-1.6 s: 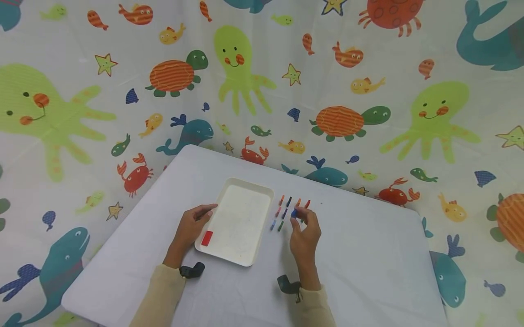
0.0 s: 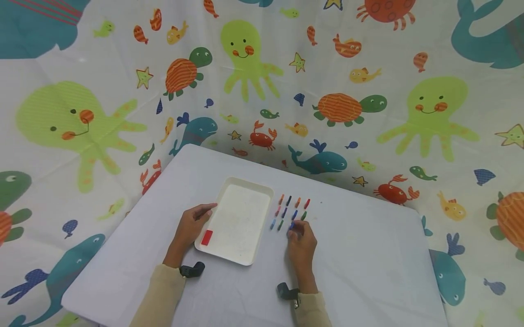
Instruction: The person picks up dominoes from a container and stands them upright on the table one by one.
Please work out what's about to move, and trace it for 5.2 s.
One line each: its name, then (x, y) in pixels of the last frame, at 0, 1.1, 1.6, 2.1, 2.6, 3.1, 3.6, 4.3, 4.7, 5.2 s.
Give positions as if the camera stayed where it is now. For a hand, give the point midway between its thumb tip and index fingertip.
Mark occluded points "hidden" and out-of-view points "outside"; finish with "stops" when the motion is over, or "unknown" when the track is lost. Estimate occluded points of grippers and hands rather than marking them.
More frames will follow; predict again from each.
left hand: (208, 210) (209, 209) (208, 209) (208, 204) (208, 204) (208, 203) (209, 201) (209, 198) (210, 198) (203, 200)
right hand: (288, 228) (288, 225) (288, 220) (281, 212) (270, 209) (259, 210) (244, 210) (225, 210) (215, 213) (197, 220)

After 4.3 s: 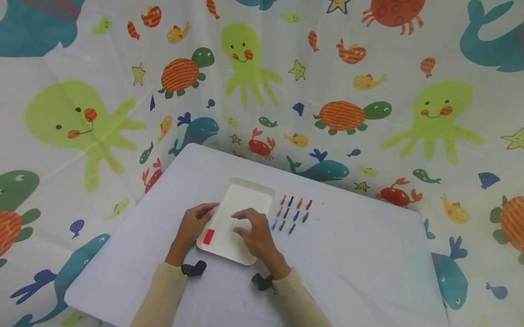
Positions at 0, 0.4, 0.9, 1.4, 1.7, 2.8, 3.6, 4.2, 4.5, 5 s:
red domino: (209, 236) (209, 236) (209, 236) (201, 243) (204, 247) (208, 245) (218, 231) (244, 218) (265, 214) (294, 219)
right hand: (228, 223) (218, 226) (199, 234) (196, 240) (200, 242) (202, 245) (210, 232) (235, 219) (257, 215) (287, 220)

